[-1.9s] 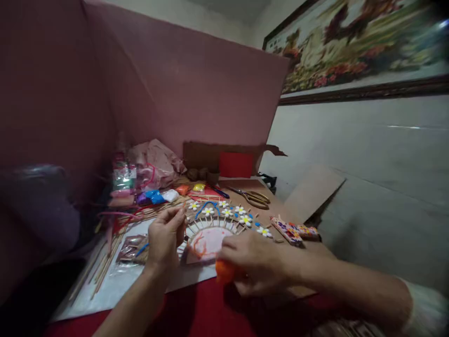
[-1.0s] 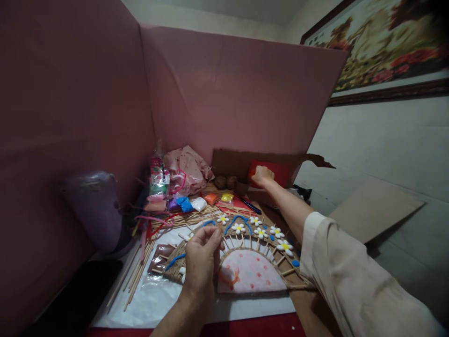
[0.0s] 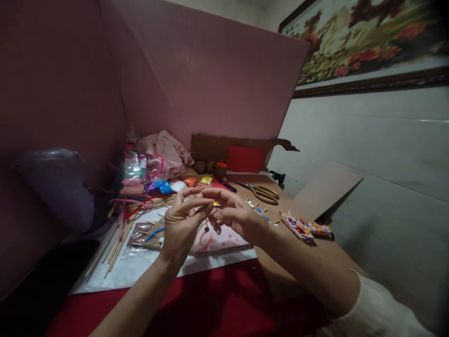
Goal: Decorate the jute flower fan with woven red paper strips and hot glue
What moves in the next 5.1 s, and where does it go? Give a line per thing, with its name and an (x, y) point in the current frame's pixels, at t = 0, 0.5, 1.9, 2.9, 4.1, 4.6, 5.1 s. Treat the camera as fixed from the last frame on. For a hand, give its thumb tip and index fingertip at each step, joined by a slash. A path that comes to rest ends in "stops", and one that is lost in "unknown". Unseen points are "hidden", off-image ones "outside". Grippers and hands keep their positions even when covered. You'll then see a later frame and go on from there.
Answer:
orange cord with dark bead: (207, 230) (225, 237) (228, 241) (221, 239) stops
small blue-handled snips: (228, 186) (228, 186) (228, 186) (244, 184) (224, 205) (223, 216) (223, 216)
left hand: (214, 205)/(213, 203) (208, 199)/(206, 202) (212, 206)/(213, 205) (218, 207)/(213, 217) (215, 207)/(211, 214) (222, 211)/(218, 220) (222, 215)/(219, 223)
right hand: (215, 219)/(203, 195) (217, 211)/(221, 217) (221, 217)/(222, 224) (253, 177)/(249, 181) (228, 209)/(221, 211) (224, 220)/(218, 215) (224, 221)/(219, 216)

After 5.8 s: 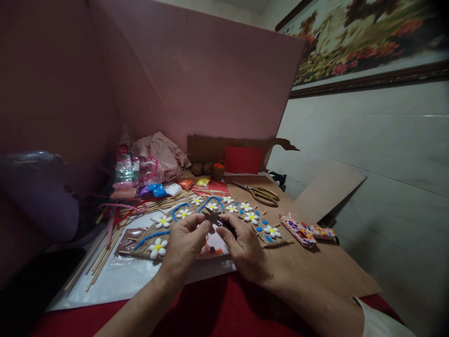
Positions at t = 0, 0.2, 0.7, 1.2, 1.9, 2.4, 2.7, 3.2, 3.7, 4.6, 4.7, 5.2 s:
small blue-handled snips: (220, 221) (219, 221) (227, 211) (220, 221) (220, 221) (220, 221) (225, 214) (226, 213) (221, 222) (221, 221) (221, 220) (232, 204)
right hand: (218, 227)/(214, 222) (219, 228)/(214, 223) (227, 215)/(222, 215) (220, 228)/(215, 221) (220, 227)/(215, 221) (220, 227)/(215, 222) (226, 219)/(221, 217) (226, 218)/(221, 215) (219, 227)/(214, 223) (221, 226)/(215, 221) (222, 224)/(216, 222) (235, 207)/(227, 212)

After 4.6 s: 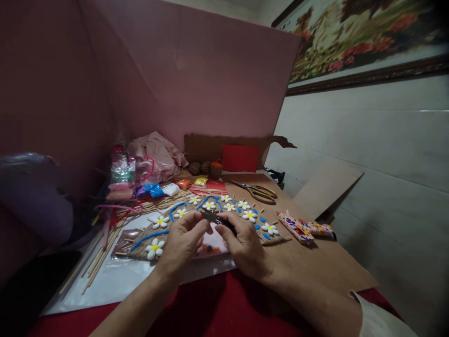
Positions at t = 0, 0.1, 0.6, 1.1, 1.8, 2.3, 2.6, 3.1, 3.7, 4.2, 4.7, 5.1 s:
orange cord with dark bead: (208, 247) (209, 247) (209, 247) (209, 247) (207, 249) (206, 249) (206, 245) (213, 245) (220, 241) (221, 243) (220, 216) (221, 244)
small blue-handled snips: (217, 220) (218, 219) (229, 203) (216, 219) (237, 204) (225, 185) (236, 188) stops
left hand: (213, 217)/(210, 230) (214, 217)/(209, 230) (211, 214)/(207, 225) (211, 216)/(207, 226) (206, 211)/(201, 220) (202, 210)/(199, 217) (202, 211)/(199, 211) (197, 208)/(194, 214) (207, 214)/(200, 223) unknown
right hand: (217, 225)/(212, 220) (218, 223)/(213, 222) (231, 206)/(224, 211) (217, 222)/(212, 218) (234, 207)/(232, 201) (220, 181)/(221, 176) (204, 192)/(197, 203) (208, 220)/(212, 226) (219, 223)/(218, 228) stops

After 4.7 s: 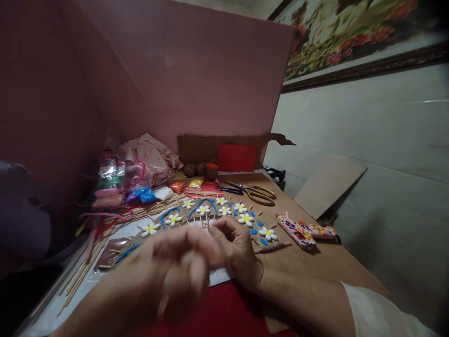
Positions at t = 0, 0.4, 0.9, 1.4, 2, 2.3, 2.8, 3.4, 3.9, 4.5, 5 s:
orange cord with dark bead: (211, 223) (212, 255) (209, 258) (211, 258) (212, 260) stops
right hand: (210, 228)/(211, 235) (210, 229)/(211, 235) (208, 234)/(207, 240) (208, 233)/(207, 238) (207, 234)/(208, 240) (207, 234)/(207, 239) (207, 234)/(207, 239) (205, 238)/(205, 242) (208, 234)/(210, 240) stops

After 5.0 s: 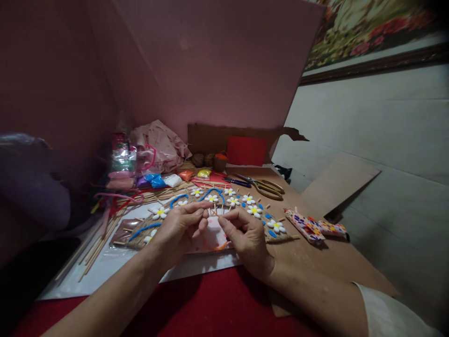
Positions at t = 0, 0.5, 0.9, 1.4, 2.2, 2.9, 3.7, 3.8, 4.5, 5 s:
left hand: (209, 211)/(211, 205) (209, 213)/(209, 206) (210, 213)/(210, 207) (212, 213)/(209, 211) (214, 213)/(211, 212) (210, 213)/(209, 207) (187, 204)/(190, 206) (189, 207)/(193, 211) (191, 213)/(194, 219) (152, 194)/(160, 195)
right hand: (221, 221)/(220, 226) (220, 223)/(220, 227) (221, 222)/(221, 229) (221, 223)/(223, 231) (221, 223)/(223, 230) (222, 221)/(223, 229) (221, 215)/(221, 221) (219, 215)/(218, 220) (226, 207)/(220, 213) (222, 210)/(220, 218)

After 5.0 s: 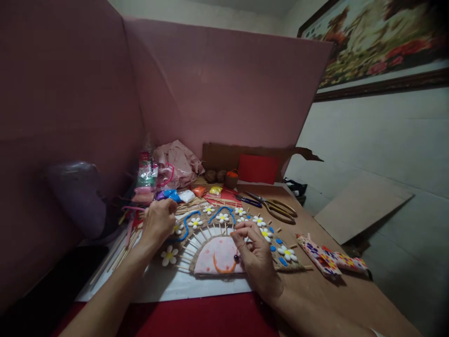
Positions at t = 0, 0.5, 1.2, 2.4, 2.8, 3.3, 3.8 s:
left hand: (171, 210)/(178, 211) (188, 221)/(195, 220) (168, 218)/(177, 216) unknown

